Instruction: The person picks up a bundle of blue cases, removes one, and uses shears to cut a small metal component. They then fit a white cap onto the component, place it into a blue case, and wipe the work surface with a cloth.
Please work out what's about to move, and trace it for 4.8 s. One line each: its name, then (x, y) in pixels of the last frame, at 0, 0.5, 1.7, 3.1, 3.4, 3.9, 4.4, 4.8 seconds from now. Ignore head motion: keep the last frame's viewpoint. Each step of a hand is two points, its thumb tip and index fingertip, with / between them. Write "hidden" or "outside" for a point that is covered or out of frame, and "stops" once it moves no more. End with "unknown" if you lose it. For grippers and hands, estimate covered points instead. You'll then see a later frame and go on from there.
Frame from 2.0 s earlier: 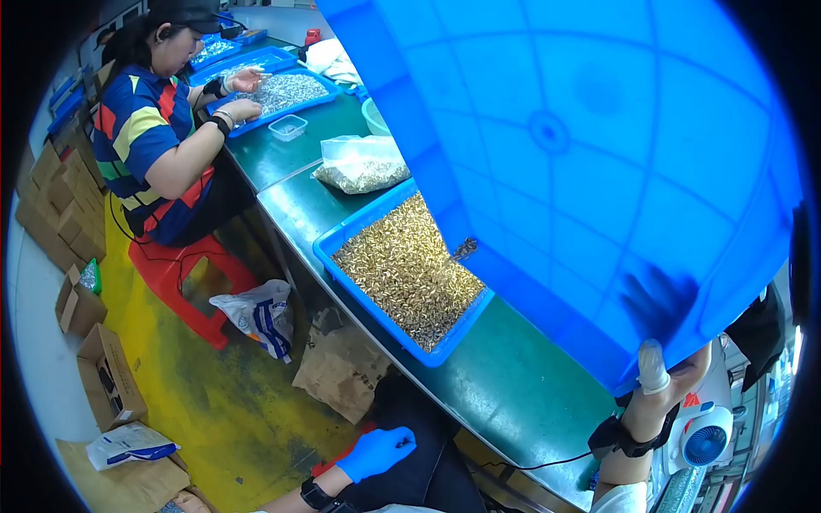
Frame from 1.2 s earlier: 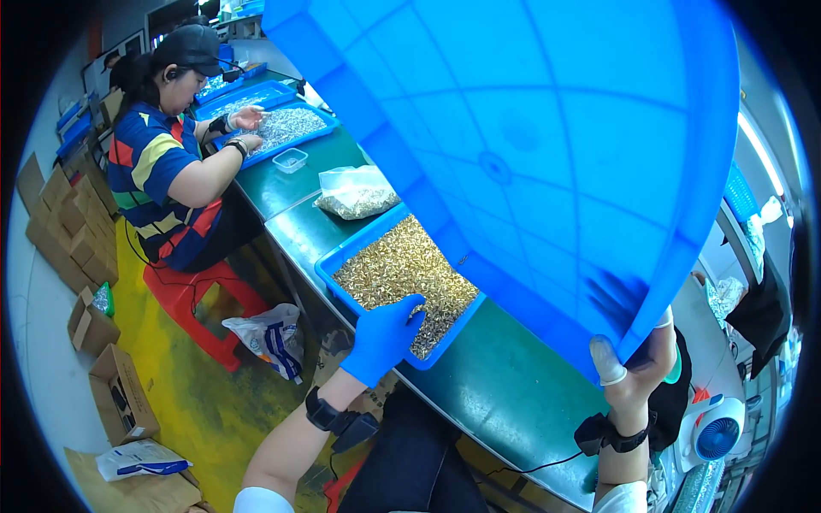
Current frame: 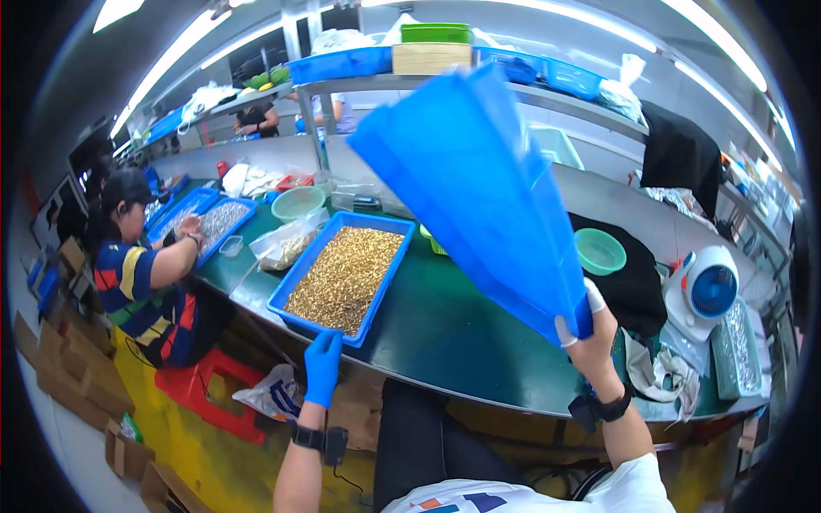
large empty blue plastic tray: (481, 199) (414, 283) (356, 269) stops
rubber-banded bundle of blue cases: hidden (601, 371) (605, 367) (503, 371) (503, 371) (504, 370) (507, 373) (509, 376)
small silver metal component: hidden (349, 445) (433, 440) hidden hidden (468, 400) (473, 393) (472, 395)
left hand: (339, 337)/(340, 333) (341, 429)/(351, 430) (439, 425)/(451, 429) (481, 388)/(485, 392) (483, 387)/(486, 392) (474, 381)/(484, 384) (471, 395)/(481, 386) (471, 399)/(473, 393)
right hand: (563, 317)/(583, 281) (473, 300)/(466, 301) (592, 384)/(615, 367) (506, 400)/(510, 371) stops

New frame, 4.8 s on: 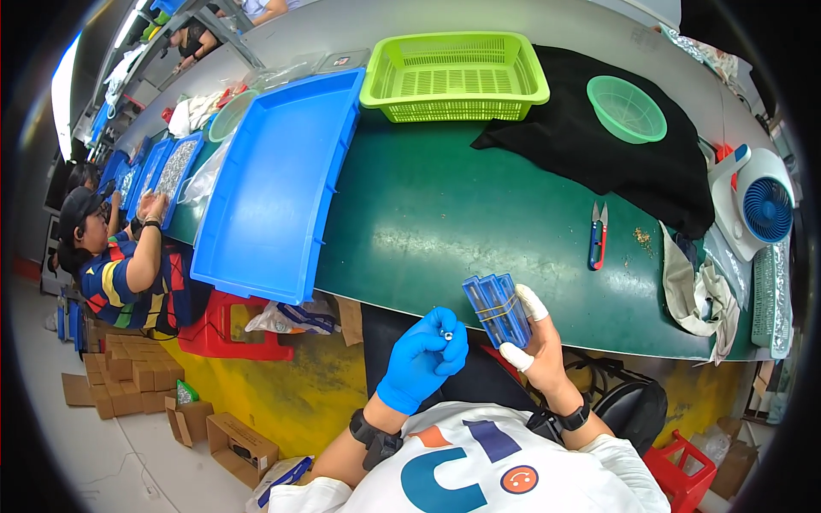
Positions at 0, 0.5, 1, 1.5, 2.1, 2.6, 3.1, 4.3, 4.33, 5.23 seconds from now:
rubber-banded bundle of blue cases: (496, 310) (494, 312) (492, 314) (473, 321) (475, 320) (478, 324) (481, 333) (478, 320) (476, 320) (465, 322)
left hand: (445, 341)/(447, 332) (440, 336)/(447, 325) (455, 323)/(467, 314) (470, 335)/(469, 317) (473, 332)/(463, 311) (485, 347)/(472, 320) (480, 354)/(473, 321) (480, 337)/(472, 310) stops

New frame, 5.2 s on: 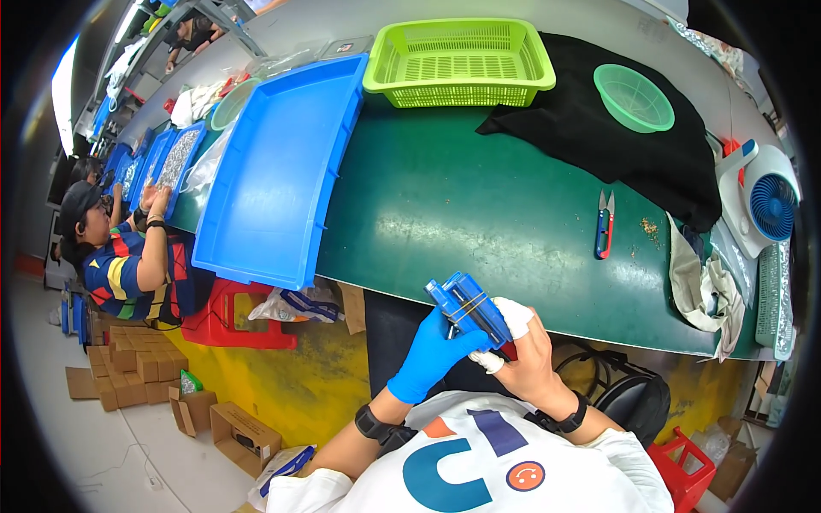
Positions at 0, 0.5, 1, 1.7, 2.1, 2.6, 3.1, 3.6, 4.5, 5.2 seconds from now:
rubber-banded bundle of blue cases: (468, 310) (464, 319) (465, 317) (464, 318) (458, 316) (453, 316) (453, 315) (434, 302) (421, 267) (421, 267)
single narrow blue case: hidden hidden hidden hidden hidden hidden (474, 320) (477, 322) (501, 314) (483, 324)
clear plastic case lid: hidden hidden hidden hidden hidden hidden hidden (478, 321) (501, 312) (483, 322)
small silver metal component: hidden (443, 336) (438, 336) (439, 334) (438, 333) (433, 333) (428, 329) (423, 325) hidden hidden
left hand: (482, 331)/(472, 301) (475, 342)/(465, 314) (472, 339)/(463, 309) (472, 335)/(465, 311) (471, 330)/(457, 306) (467, 330)/(455, 306) (464, 324)/(456, 307) (450, 314)/(440, 295) (410, 260)/(400, 250) (476, 330)/(479, 312)
right hand: (473, 353)/(499, 301) (485, 356)/(489, 313) (498, 336)/(488, 310) (493, 356)/(492, 316) (492, 352)/(492, 321) (495, 347)/(490, 324) (488, 357)/(488, 323) (498, 353)/(496, 326) (526, 337)/(527, 316) (510, 347)/(507, 325)

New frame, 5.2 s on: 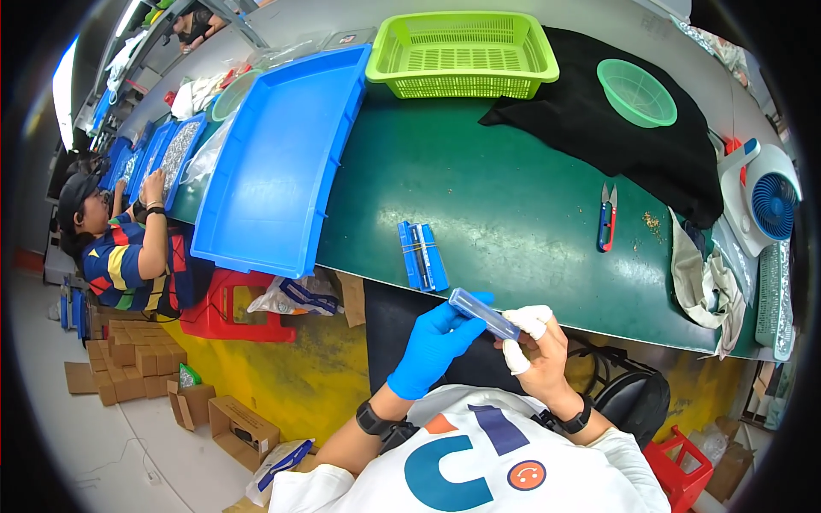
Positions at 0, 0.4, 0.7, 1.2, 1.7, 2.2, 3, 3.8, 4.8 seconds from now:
single narrow blue case: (484, 314) (479, 354) (462, 363) (466, 357) (445, 328) (452, 335) (446, 332) (458, 333) (465, 325)
clear plastic case lid: (484, 312) (481, 361) (461, 373) (467, 368) (486, 358) (506, 334) hidden (534, 268) (534, 268)
red and blue shears: (607, 219) (607, 219) (607, 219) (607, 219) (607, 219) (607, 219) (607, 219) (608, 206) (520, 311)
thin black gauge rod with metal tips: hidden hidden hidden hidden (447, 331) (453, 337) (446, 334) (460, 334) (464, 346)
left hand: (477, 320)/(480, 302) (481, 354)/(483, 345) (476, 355)/(475, 355) (474, 343)/(476, 347) (435, 309)/(461, 317) (443, 315)/(470, 327) (441, 312)/(470, 326) (450, 312)/(475, 328) (481, 324)/(474, 324)
right hand: (511, 338)/(508, 315) (491, 341)/(481, 322) (480, 350)/(474, 338) (486, 342)/(482, 332) (506, 351)/(504, 325) (489, 327)/(486, 305) (514, 263)/(510, 247) (611, 224)/(618, 215) (532, 327)/(526, 313)

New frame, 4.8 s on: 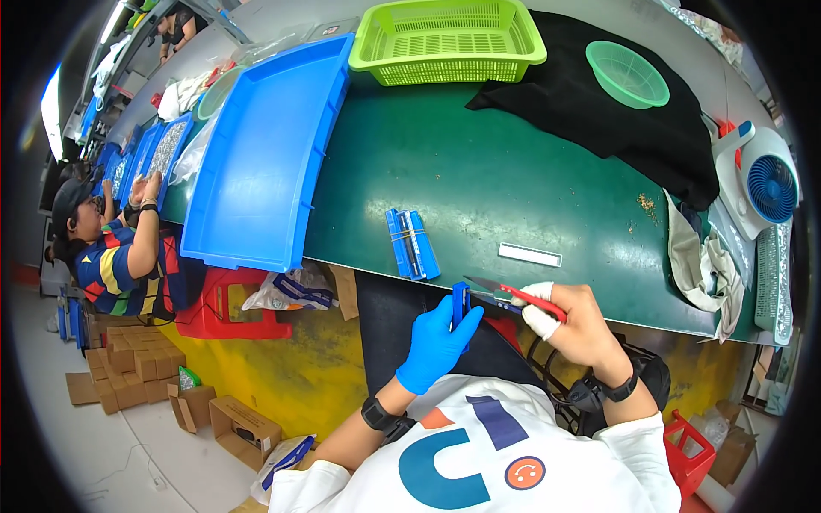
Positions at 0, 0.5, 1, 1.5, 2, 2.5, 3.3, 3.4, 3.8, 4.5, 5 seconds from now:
single narrow blue case: (460, 314) (463, 337) (466, 324) (477, 308) (472, 285) (484, 263) (490, 254) (489, 255) (486, 270) stops
red and blue shears: (516, 298) (520, 296) (554, 219) (545, 226) stops
thin black gauge rod with metal tips: (459, 336) (462, 342) (479, 328) (496, 314) (515, 297) (526, 293) (548, 302) (552, 309) (521, 325) (485, 339) (484, 340)
small silver metal component: hidden hidden hidden hidden hidden hidden hidden hidden (458, 320) (444, 331) (435, 338)
left hand: (477, 312)/(469, 313) (464, 324)/(478, 332) (486, 316)/(482, 321) (496, 313)/(484, 296) (488, 279)/(477, 276) (502, 267)/(479, 248) (500, 255)/(473, 229) (501, 254)/(474, 229) (465, 320)/(478, 305) (453, 336)/(459, 326) (453, 340)/(457, 328)
right hand: (529, 314)/(522, 300) (538, 298)/(522, 299) (562, 240)/(564, 222) (491, 302)/(496, 287) (543, 281)/(541, 266) (560, 274)/(557, 263) (568, 273)/(564, 260) (565, 274)/(560, 263) (524, 330)/(516, 310) (491, 344)/(484, 324) (487, 347)/(484, 314)

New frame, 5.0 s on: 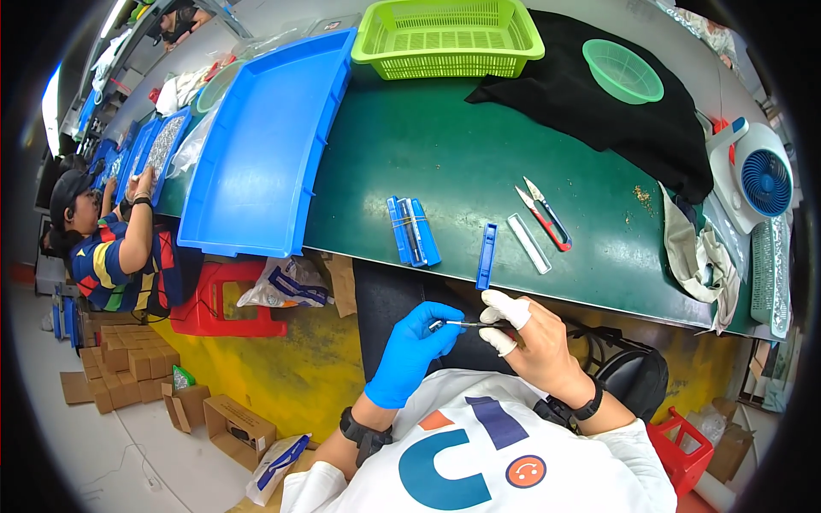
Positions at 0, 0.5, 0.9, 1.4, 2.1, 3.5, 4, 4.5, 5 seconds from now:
left hand: (454, 327)/(458, 315) (455, 330)/(458, 315) (459, 332)/(462, 317) (458, 331)/(460, 318) (459, 329)/(464, 318) (456, 326)/(460, 316) (458, 325)/(461, 316) (455, 328)/(459, 318) (460, 331)/(461, 335)
right hand: (489, 332)/(486, 298) (494, 332)/(495, 307) (500, 334)/(502, 315) (489, 336)/(497, 311) (481, 341)/(488, 322) (481, 337)/(484, 321) (480, 337)/(484, 320) (476, 337)/(478, 321) (476, 338)/(475, 330)

